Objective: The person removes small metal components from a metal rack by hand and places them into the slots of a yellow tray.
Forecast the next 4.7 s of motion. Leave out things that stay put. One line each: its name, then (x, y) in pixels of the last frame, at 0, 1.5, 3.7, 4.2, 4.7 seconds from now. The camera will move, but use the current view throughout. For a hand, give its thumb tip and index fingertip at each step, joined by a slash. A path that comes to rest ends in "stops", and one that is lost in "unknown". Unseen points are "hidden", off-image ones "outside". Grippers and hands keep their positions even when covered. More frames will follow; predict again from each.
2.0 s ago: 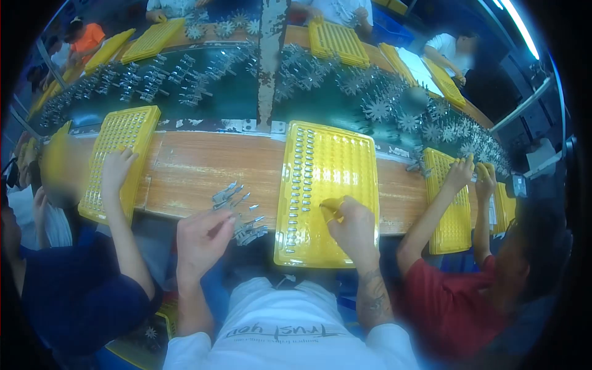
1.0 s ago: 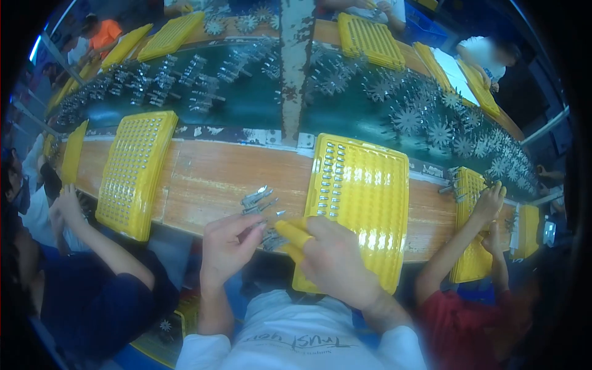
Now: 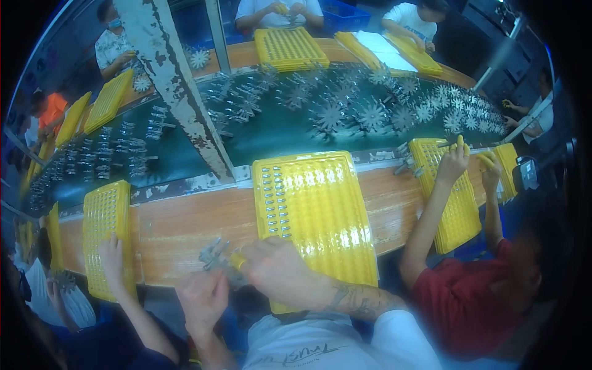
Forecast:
star-shaped metal rack: (220, 260) (202, 255) hidden hidden hidden
left hand: (220, 277)/(218, 271) (204, 268)/(201, 262) unknown
right hand: (253, 271)/(250, 265) (292, 279)/(292, 277) unknown

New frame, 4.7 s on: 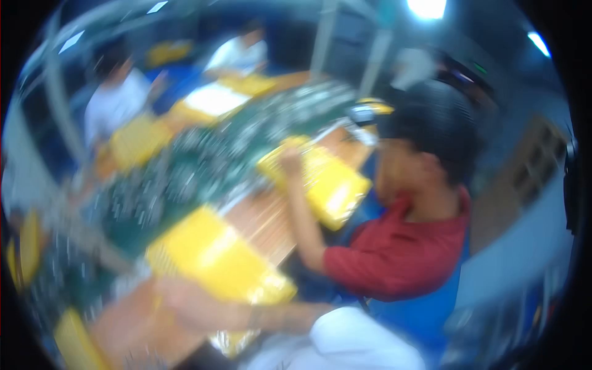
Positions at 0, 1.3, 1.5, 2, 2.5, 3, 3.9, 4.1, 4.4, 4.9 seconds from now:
star-shaped metal rack: hidden (137, 341) (137, 342) (141, 350) (140, 357) (139, 359) (139, 345) (139, 344) (140, 346) (148, 342)
small metal component: hidden (206, 316) (208, 317) hidden hidden hidden hidden hidden (212, 326) (212, 326)
left hand: outside/(138, 365) (142, 352)/(136, 346) (143, 351)/(137, 345) (146, 354)/(142, 350) (145, 360)/(137, 352) (147, 365)/(134, 358) (144, 355)/(137, 349) (143, 354)/(136, 348) (144, 356)/(138, 350) (150, 350)/(143, 342)
right hand: (178, 305)/(176, 300) (222, 310)/(224, 305) (224, 307)/(224, 304) (226, 305)/(222, 303) (162, 357)/(149, 357) (161, 353)/(138, 351) (232, 322)/(223, 318) (234, 330)/(231, 326) (237, 327)/(237, 326) (174, 343)/(156, 336)

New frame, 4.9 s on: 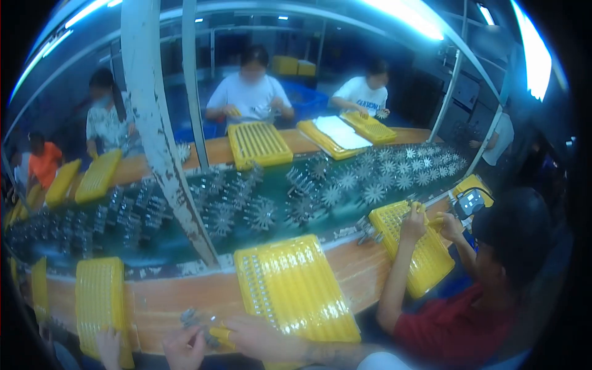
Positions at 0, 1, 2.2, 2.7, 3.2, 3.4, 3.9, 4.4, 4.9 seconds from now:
star-shaped metal rack: (200, 329) (200, 332) (194, 334) (197, 334) (197, 335) (201, 333) (203, 339) (220, 358) hidden
small metal component: hidden hidden (286, 337) (284, 354) (284, 354) hidden hidden hidden hidden
left hand: (198, 336)/(194, 327) (203, 345)/(199, 336) (190, 340)/(190, 333) (194, 341)/(192, 334) (193, 343)/(191, 336) (197, 340)/(195, 334) (206, 344)/(203, 338) (204, 347)/(203, 339) outside
right hand: (230, 342)/(218, 330) (224, 342)/(216, 335) (295, 339)/(286, 332) (297, 355)/(298, 354) (292, 354)/(293, 352) (270, 352)/(270, 346) (240, 353)/(237, 348) (229, 354)/(215, 351) (206, 345)/(208, 345)

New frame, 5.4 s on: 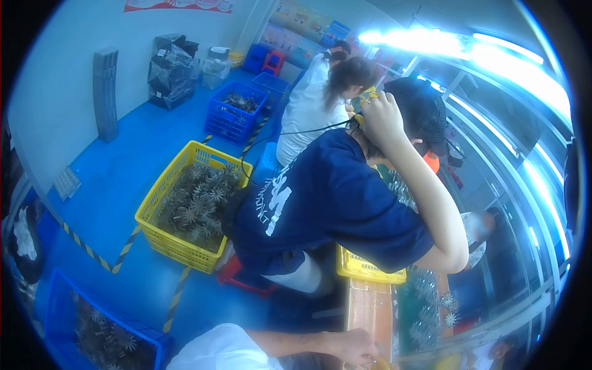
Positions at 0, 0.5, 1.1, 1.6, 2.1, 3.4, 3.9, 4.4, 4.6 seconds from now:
star-shaped metal rack: hidden hidden (366, 361) (379, 362) (382, 362) hidden hidden hidden (383, 356)
left hand: (367, 364)/(374, 360) outside (364, 360)/(369, 359) (375, 361)/(381, 361) (379, 358)/(385, 359) unknown
right hand: (377, 366)/(382, 362) outside outside outside outside unknown

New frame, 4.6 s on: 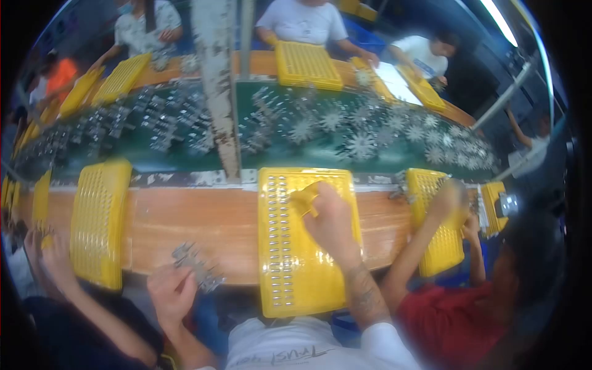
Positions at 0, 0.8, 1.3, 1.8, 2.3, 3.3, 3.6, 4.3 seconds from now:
star-shaped metal rack: (196, 268) (198, 257) (203, 254) (208, 256) (203, 259) (196, 257) (198, 253) (211, 246)
small metal component: (290, 199) (301, 179) (298, 177) (291, 178) stops
left hand: (188, 273)/(186, 270) (191, 265)/(190, 259) (194, 261)/(194, 255) (202, 263)/(200, 255) (199, 264)/(199, 256) (194, 266)/(193, 261) (195, 262)/(195, 256) (207, 253)/(206, 246)
right hand: (301, 206)/(298, 200) (304, 186)/(304, 185) (299, 192)/(300, 192) (248, 258)/(236, 241) (235, 277)/(229, 270) (293, 200)/(293, 194) (304, 187)/(304, 183) (258, 230)/(256, 219)

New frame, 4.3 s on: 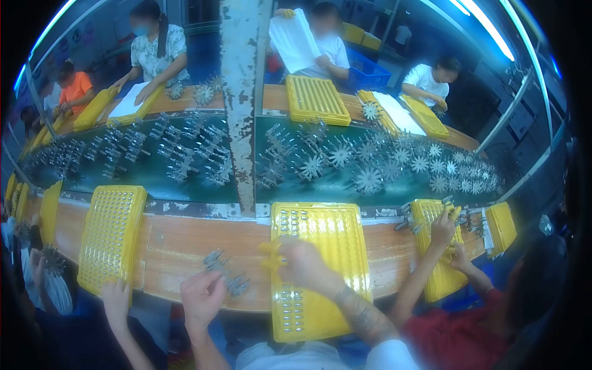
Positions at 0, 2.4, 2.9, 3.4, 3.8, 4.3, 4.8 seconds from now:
star-shaped metal rack: (225, 274) hidden hidden (187, 271) (200, 260) stops
small metal component: hidden hidden hidden hidden hidden (316, 218) (305, 220)

